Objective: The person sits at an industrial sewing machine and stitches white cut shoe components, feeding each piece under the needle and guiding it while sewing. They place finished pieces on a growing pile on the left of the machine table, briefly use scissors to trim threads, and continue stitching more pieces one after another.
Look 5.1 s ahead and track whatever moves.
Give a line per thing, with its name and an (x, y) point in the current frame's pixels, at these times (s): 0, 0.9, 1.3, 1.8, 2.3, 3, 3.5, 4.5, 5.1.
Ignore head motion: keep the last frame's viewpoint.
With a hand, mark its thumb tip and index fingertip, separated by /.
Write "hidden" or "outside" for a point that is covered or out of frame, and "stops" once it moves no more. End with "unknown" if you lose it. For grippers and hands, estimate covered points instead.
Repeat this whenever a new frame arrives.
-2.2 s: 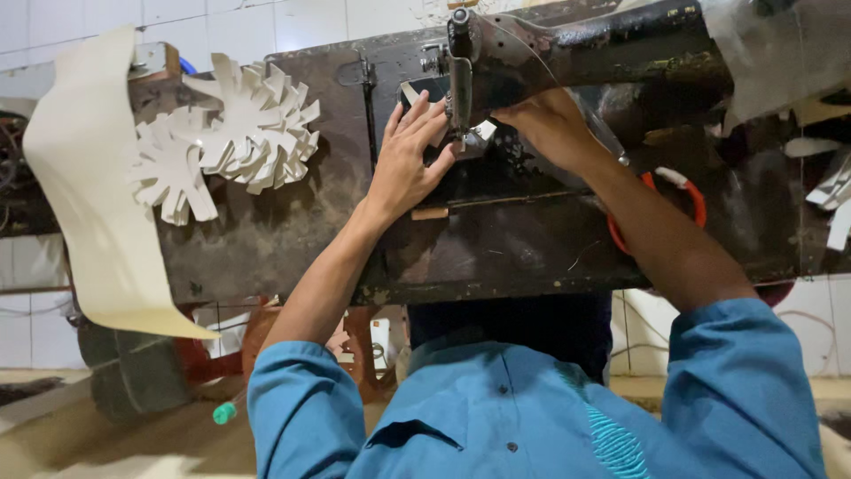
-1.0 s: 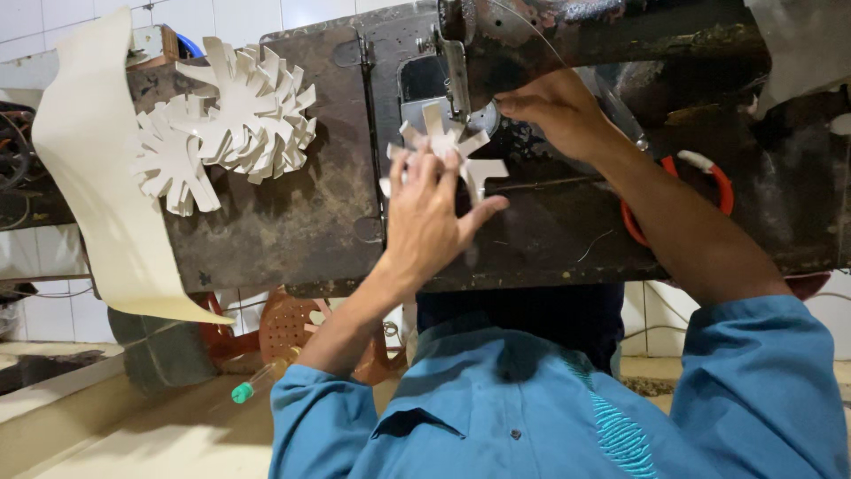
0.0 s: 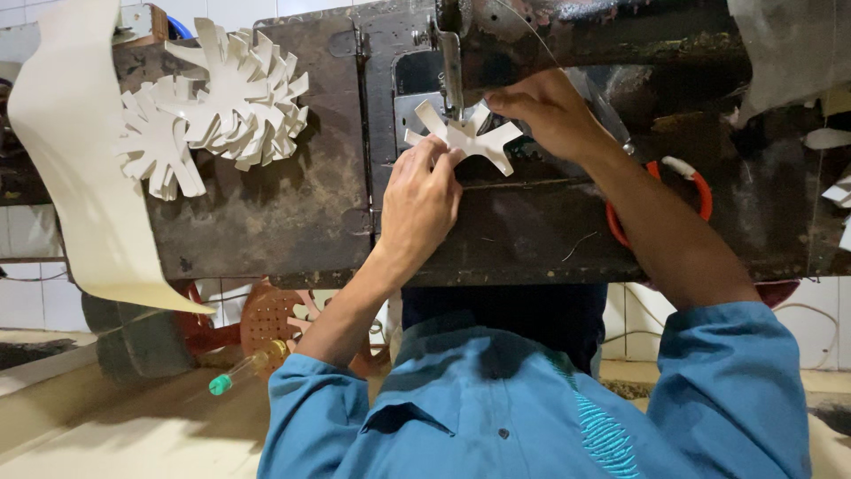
white fringed shoe piece: (460, 140) (436, 110) (439, 85) (440, 114) (437, 116) (448, 146) (457, 139) (442, 118) (439, 107)
left hand: (451, 179)/(455, 152) (417, 119)/(410, 100) (468, 135)/(436, 91) (455, 132)/(450, 88) (450, 129)/(451, 90) (503, 204)/(453, 155) (461, 176)/(454, 149) (422, 155)/(431, 132) (456, 133)/(429, 83)
right hand: (495, 102)/(514, 128) (493, 101)/(483, 106) (491, 103)/(494, 120) (481, 101)/(489, 116) (486, 102)/(489, 114) (500, 105)/(485, 96) (494, 99)/(504, 120) (490, 102)/(507, 124) (488, 104)/(496, 122)

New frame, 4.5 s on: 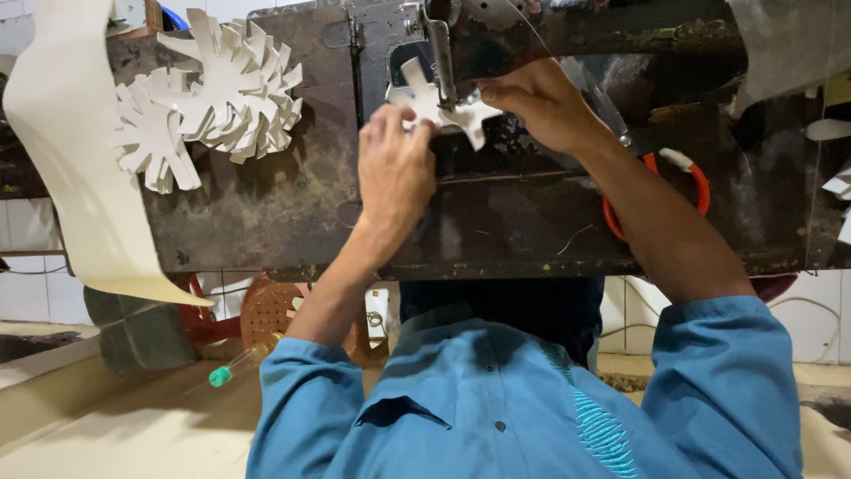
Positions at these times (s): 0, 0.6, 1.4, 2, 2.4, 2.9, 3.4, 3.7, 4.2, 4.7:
white fringed shoe piece: (436, 109) (434, 98) (446, 106) (432, 85) (421, 68) stops
white fringed shoe piece: (153, 130) (153, 130) (153, 130) (153, 130) (153, 130) (160, 106) (436, 144) (453, 160) (450, 154) (454, 151)
left hand: (420, 148)/(428, 124) (454, 125)/(426, 75) (442, 123)/(445, 83) (440, 115)/(448, 76) (435, 114)/(423, 67) (169, 86)/(151, 93) (447, 165)/(427, 160) (467, 173)/(455, 144) (456, 159)/(454, 134) (461, 152)/(455, 134)
right hand: (488, 94)/(505, 116) (486, 95)/(494, 113) (487, 94)/(481, 91) (484, 89)/(477, 97) (499, 68)/(486, 71) (528, 54)/(503, 12) (514, 70)/(517, 83) (495, 77)/(485, 76) (491, 86)/(487, 76) (491, 85)/(486, 87)

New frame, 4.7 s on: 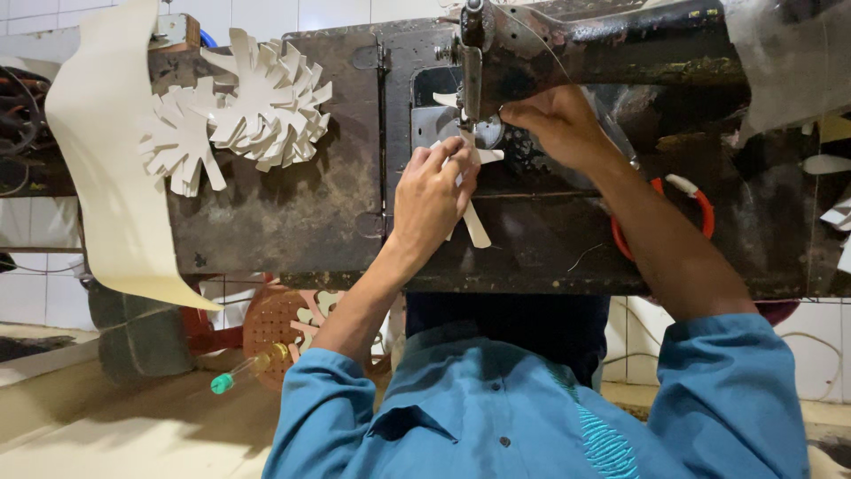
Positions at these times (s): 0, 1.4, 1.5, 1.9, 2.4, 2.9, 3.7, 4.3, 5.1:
white fringed shoe piece: (468, 170) (435, 142) (433, 138) (423, 117) (425, 101) (428, 91) (429, 81) (423, 90) (411, 75)
orange-handled scissors: (649, 189) (649, 189) (649, 189) (649, 189) (649, 189) (649, 189) (649, 189) (649, 189) (625, 197)
left hand: (474, 172)/(469, 155) (453, 171)/(451, 143) (448, 168)/(446, 141) (441, 144)/(443, 120) (466, 146)/(452, 108) (463, 140)/(464, 107) (460, 137)/(461, 114) (460, 134)/(455, 104) (464, 37)/(472, 24)
right hand: (505, 111)/(500, 113) (503, 117)/(493, 117) (497, 117)/(499, 131) (500, 119)/(489, 115) (500, 119)/(488, 114) (497, 116)/(488, 108) (502, 119)/(495, 116) (501, 117)/(491, 105) (625, 233)/(641, 176)

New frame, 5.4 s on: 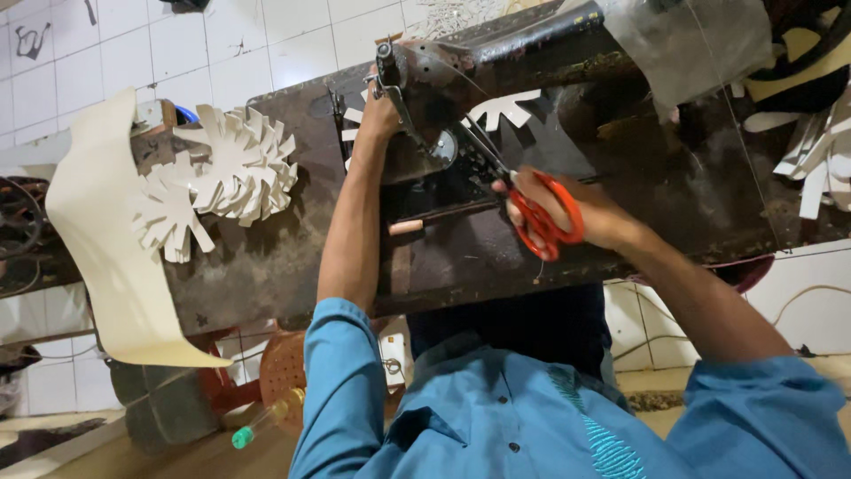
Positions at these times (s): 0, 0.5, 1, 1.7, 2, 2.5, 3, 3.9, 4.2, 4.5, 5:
white fringed shoe piece: (503, 108) (503, 108) (376, 68) (218, 179) (223, 157) stops
white fringed shoe piece: (362, 125) (367, 129) (367, 129) (367, 129) (367, 129) (393, 161) (401, 186) (404, 193) (408, 195) (410, 194) (415, 194)
orange-handled scissors: (516, 189) (501, 176) (516, 196) (531, 185) (571, 174) (582, 192) stops
left hand: (431, 51)/(427, 24) (425, 42)/(435, 4) (405, 13)/(399, 6) (211, 163)/(178, 166) (378, 159)/(366, 145) (412, 169)/(395, 151) (418, 176)/(410, 153) stops
right hand: (526, 173)/(501, 196) (498, 167)/(498, 193) (509, 219)/(515, 167) (548, 184)/(564, 146) (591, 180)/(610, 143) (454, 89)/(448, 61) (466, 111)/(470, 112) (475, 113)/(484, 127) (475, 118)/(476, 124) (475, 119)/(479, 130) (466, 115)/(461, 112)

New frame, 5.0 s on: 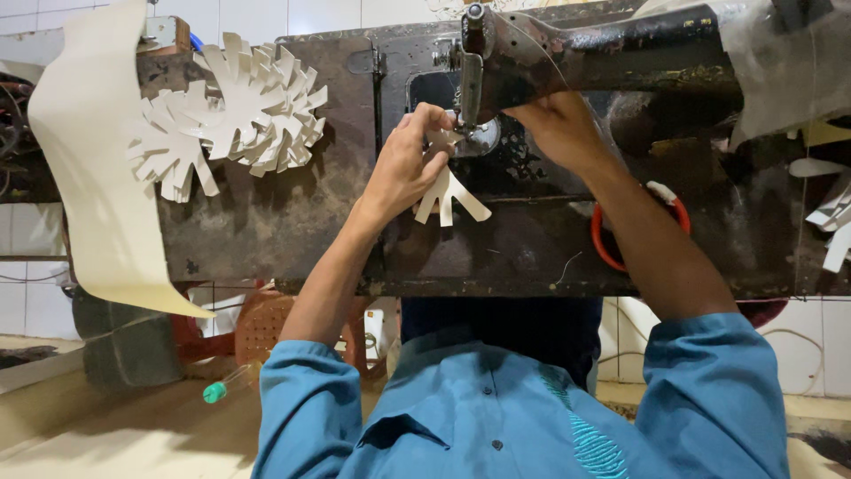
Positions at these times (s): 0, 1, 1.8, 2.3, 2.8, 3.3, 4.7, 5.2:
white fringed shoe piece: (445, 176) (477, 181) (471, 162) (463, 156) (455, 150) (446, 139) (431, 90) (411, 87)
left hand: (447, 152)/(444, 124) (498, 205)/(468, 168) (484, 198)/(473, 161) (458, 192)/(457, 159) (436, 174)/(432, 140) (472, 176)/(440, 129) (453, 145)/(453, 108) (452, 161)/(436, 122)
right hand: (505, 102)/(500, 98) (496, 163)/(477, 144) (491, 166)/(478, 145) (490, 162)/(480, 145) (492, 162)/(475, 145) (491, 163)/(474, 146) (491, 149)/(488, 134) (504, 115)/(519, 134)

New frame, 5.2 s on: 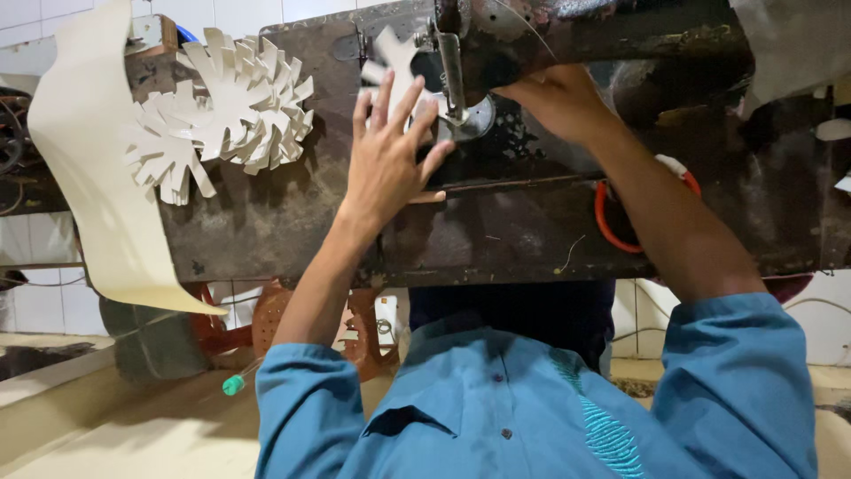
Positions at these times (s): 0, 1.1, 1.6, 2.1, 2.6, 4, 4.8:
white fringed shoe piece: (402, 69) (468, 149) (465, 142) (435, 128) (438, 101) (429, 145) (464, 144)
left hand: (451, 144)/(431, 104) (485, 195)/(491, 155) (502, 178)/(487, 145) (466, 176)/(455, 151) (433, 133)/(433, 97) (474, 190)/(434, 138) (493, 189)/(495, 156)
right hand: (503, 91)/(520, 110) (496, 90)/(494, 97) (494, 94)/(495, 103) (496, 95)/(498, 102) (490, 95)/(484, 84) (495, 94)/(492, 93) (495, 94)/(484, 90)

